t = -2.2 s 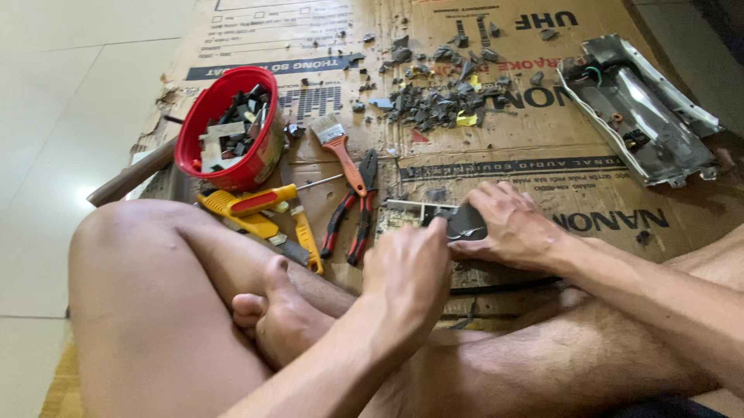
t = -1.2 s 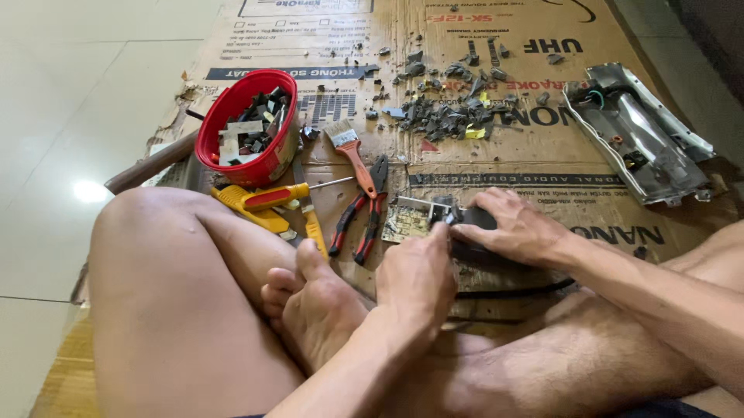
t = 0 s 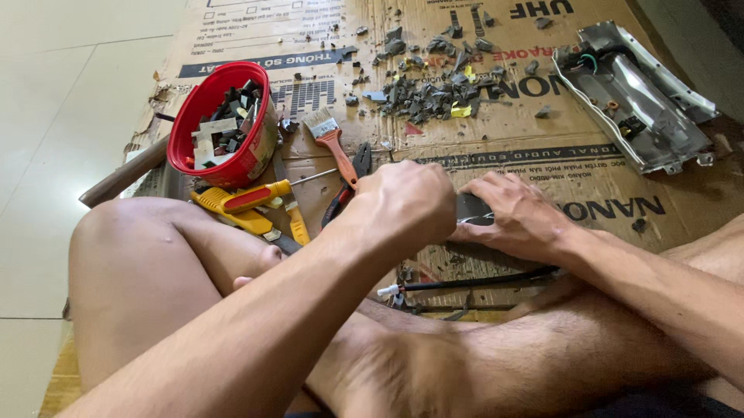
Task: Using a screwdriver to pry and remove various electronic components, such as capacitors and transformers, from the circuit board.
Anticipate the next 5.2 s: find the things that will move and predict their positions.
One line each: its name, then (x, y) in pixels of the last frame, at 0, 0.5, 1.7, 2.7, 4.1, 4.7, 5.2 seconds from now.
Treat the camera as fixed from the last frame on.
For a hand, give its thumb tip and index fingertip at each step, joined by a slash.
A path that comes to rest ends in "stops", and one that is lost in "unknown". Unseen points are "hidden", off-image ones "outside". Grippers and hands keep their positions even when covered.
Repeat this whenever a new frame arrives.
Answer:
circuit board partly covered in grey potting compound: (465, 211) (450, 209) (459, 208) (460, 207) (456, 215) (480, 218) (442, 208)
left hand: (447, 204)/(437, 221) (440, 228)/(436, 233) (452, 229)/(434, 235) (438, 210)/(430, 224) (429, 235)/(437, 230) (457, 196)/(437, 212) (437, 245)/(439, 242)
right hand: (450, 229)/(459, 195) (459, 227)/(461, 200) (455, 232)/(460, 197) (445, 210)/(444, 196) (452, 241)/(467, 192) (468, 250)/(468, 196) (450, 235)/(468, 194)

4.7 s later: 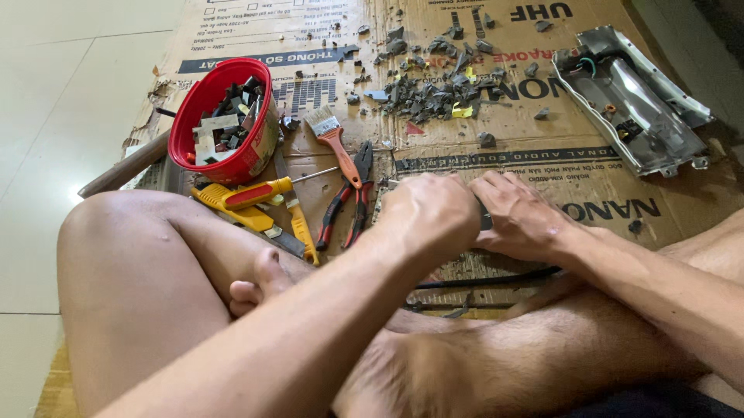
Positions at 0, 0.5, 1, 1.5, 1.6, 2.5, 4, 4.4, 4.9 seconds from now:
circuit board partly covered in grey potting compound: (481, 216) (444, 206) (443, 205) (447, 206) (453, 208) (478, 207) (442, 198) stops
left hand: (460, 194)/(440, 210) (440, 242)/(442, 239) (425, 230)/(432, 219) (430, 226)/(439, 223) (435, 230)/(440, 234) (461, 196)/(442, 220) (441, 230)/(442, 217) stops
right hand: (469, 248)/(469, 194) (451, 233)/(469, 192) (452, 204)/(457, 186) (452, 220)/(480, 193) (459, 240)/(477, 192) (467, 239)/(475, 193) (454, 201)/(464, 202) (446, 208)/(451, 197) (445, 216)/(443, 203)

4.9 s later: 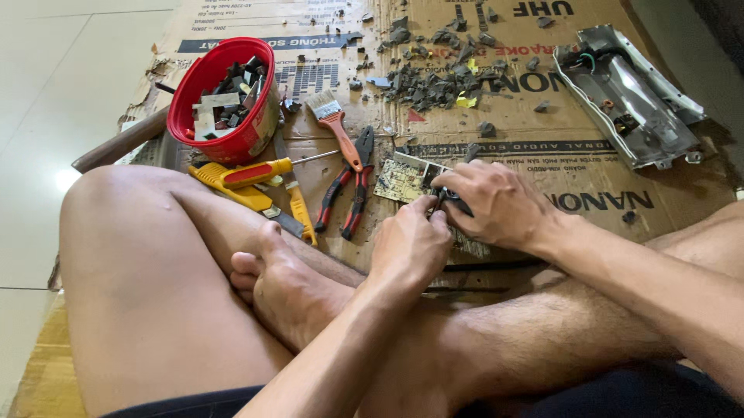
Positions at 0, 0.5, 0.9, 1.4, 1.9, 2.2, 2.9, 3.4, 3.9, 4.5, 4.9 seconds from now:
circuit board partly covered in grey potting compound: (438, 186) (451, 191) (453, 189) (463, 189) (448, 187) stops
left hand: (441, 212)/(439, 202) (437, 216)/(432, 202) (432, 208)/(434, 208) (451, 174)/(437, 196) (431, 218)/(440, 214) (432, 212)/(435, 214) (430, 227)/(441, 226) (433, 210)/(444, 220) (426, 212)/(437, 217) (444, 220)/(448, 217) (437, 241)/(443, 216)
right hand: (444, 199)/(442, 186) (463, 168)/(469, 162) (443, 215)/(462, 167) (450, 217)/(459, 168) (452, 214)/(462, 168) (452, 215)/(463, 167) (443, 202)/(446, 161) (461, 198)/(447, 164) (463, 194)/(449, 164) stops

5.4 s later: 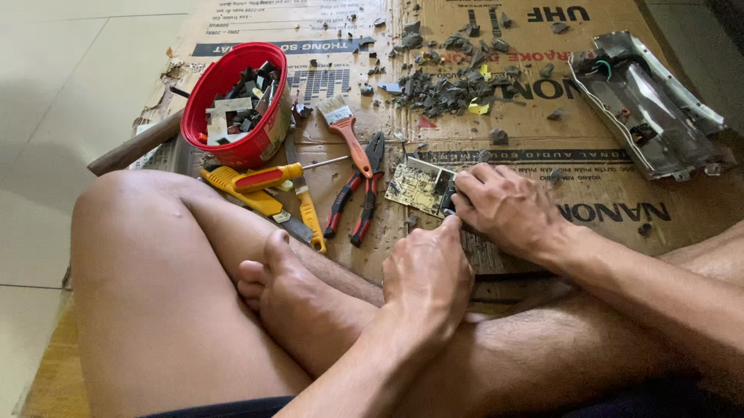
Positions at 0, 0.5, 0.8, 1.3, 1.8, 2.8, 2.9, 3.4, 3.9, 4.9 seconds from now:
circuit board partly covered in grey potting compound: (446, 194) (458, 196) (460, 183) (461, 184) (457, 184) (459, 176) (460, 177) (460, 185) (457, 183) (471, 178)
small metal prying screwdriver: (449, 215) (457, 218) (454, 214) (456, 212) (451, 216) (446, 204) (443, 199) (425, 174) (362, 166) hidden
left hand: (446, 247)/(457, 236) (448, 232)/(454, 230) (441, 227)/(449, 219) (437, 220)/(447, 214) (450, 220)/(454, 214) (462, 212)/(460, 210) (453, 220)/(468, 217) (437, 210)/(416, 197) (391, 162)/(385, 181) (453, 180)/(436, 194)
right hand: (449, 194)/(460, 189) (468, 201)/(480, 171) (472, 208)/(488, 165) (466, 208)/(489, 164) (465, 218)/(485, 171) (468, 214)/(490, 170) (469, 212)/(490, 170) (473, 221)/(482, 169) (468, 221)/(482, 172) (464, 215)/(490, 176)

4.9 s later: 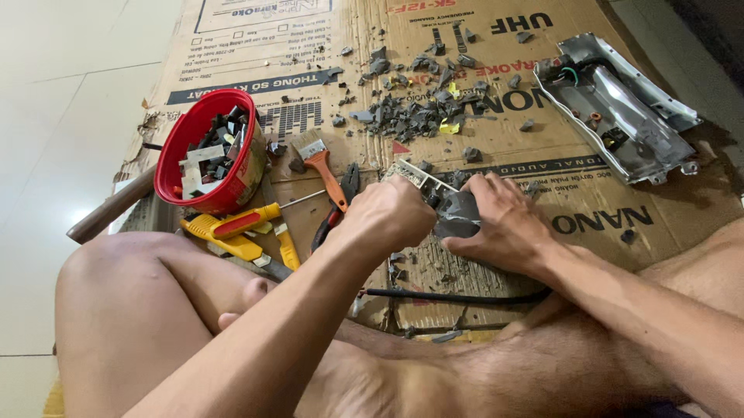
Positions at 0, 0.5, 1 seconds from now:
left hand: (422, 216)/(409, 229) (440, 243)/(428, 233) (428, 236)/(428, 249)
right hand: (443, 243)/(466, 199) (468, 225)/(459, 200) (449, 243)/(468, 203)

